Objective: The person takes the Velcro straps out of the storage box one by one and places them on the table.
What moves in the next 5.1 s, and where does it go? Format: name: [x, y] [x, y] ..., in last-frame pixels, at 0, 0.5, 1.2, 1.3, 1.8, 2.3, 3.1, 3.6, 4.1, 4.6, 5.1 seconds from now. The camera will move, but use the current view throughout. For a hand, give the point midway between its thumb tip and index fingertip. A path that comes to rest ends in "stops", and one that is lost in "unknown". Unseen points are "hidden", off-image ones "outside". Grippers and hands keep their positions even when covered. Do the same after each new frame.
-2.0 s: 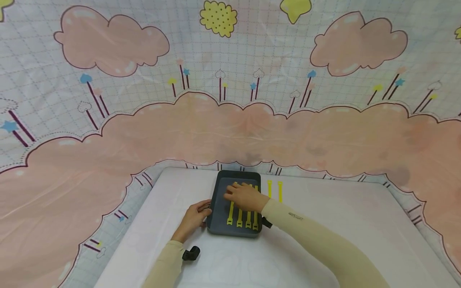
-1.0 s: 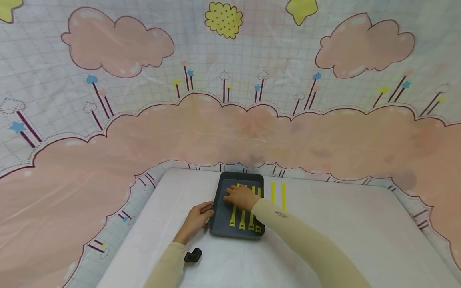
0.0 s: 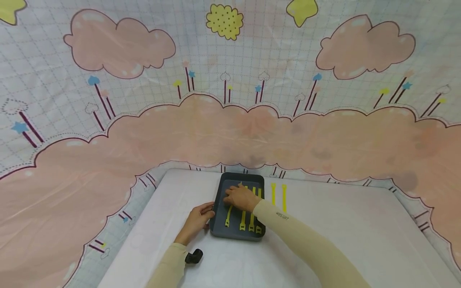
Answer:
yellow Velcro strap: [232, 206] [231, 199] [229, 199] [229, 199] [233, 192] [237, 194] [249, 196] [258, 197] [273, 198] [286, 199] [297, 201]
right hand: [223, 202] [223, 197] [226, 197] [226, 198] [227, 192] [230, 192] [242, 191] [252, 192] [268, 193] [280, 196] [291, 197]

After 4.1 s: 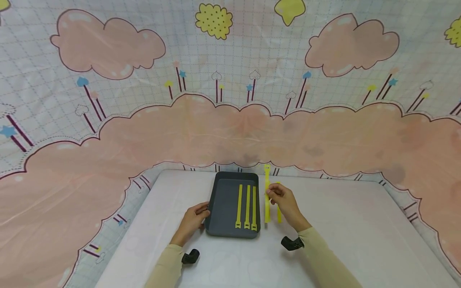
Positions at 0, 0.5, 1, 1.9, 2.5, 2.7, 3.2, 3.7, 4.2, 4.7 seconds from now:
yellow Velcro strap: [267, 195] [279, 196] [289, 197] [291, 199] stops
right hand: [262, 190] [274, 193] [285, 194] [287, 195] [287, 196] [287, 196] [287, 197] [287, 196] [288, 194] [283, 190]

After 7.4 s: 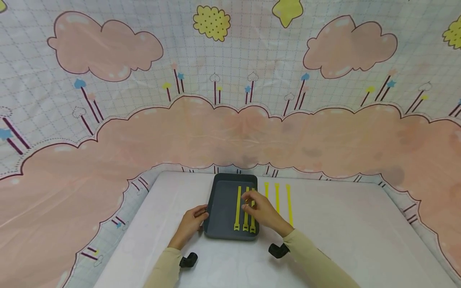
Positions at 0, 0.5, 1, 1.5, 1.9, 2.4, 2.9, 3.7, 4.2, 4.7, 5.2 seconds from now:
right hand: [237, 203] [232, 206] [230, 208] [230, 208] [230, 209] [230, 208] [229, 210] [227, 205] [228, 201] [230, 202] [234, 203]

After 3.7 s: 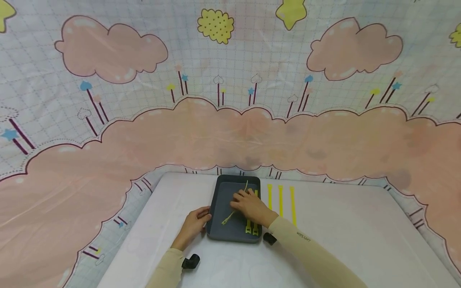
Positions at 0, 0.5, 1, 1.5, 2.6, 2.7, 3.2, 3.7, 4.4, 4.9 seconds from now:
yellow Velcro strap: [237, 207] [235, 204] [237, 203] [241, 204] [260, 201] [261, 203] [268, 204] [277, 206] [292, 209] [303, 208]
right hand: [229, 207] [231, 203] [233, 203] [237, 204] [251, 201] [253, 199] [261, 197] [271, 199] [286, 200] [298, 198]

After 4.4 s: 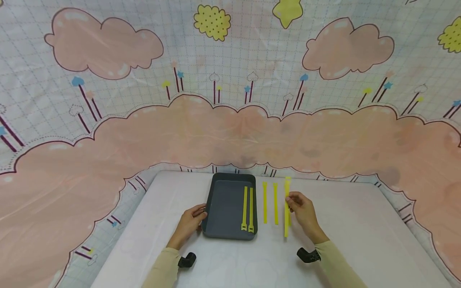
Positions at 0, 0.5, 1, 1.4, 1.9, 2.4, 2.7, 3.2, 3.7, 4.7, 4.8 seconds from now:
yellow Velcro strap: [287, 206] [292, 203] [296, 200] [297, 198] [298, 196] [298, 199] [296, 201] [298, 202] stops
right hand: [281, 197] [293, 195] [295, 195] [293, 193] [294, 194] [295, 197] [294, 198] [294, 197] [296, 194] [286, 190] [285, 190]

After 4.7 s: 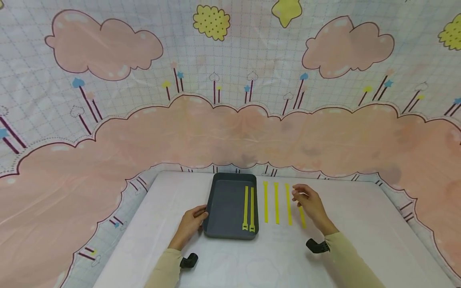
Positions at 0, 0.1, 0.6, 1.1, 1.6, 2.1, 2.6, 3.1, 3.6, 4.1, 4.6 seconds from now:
right hand: [287, 189] [286, 189] [277, 190] [270, 193] [259, 198] [249, 203] [244, 206] [241, 208] [237, 209] stops

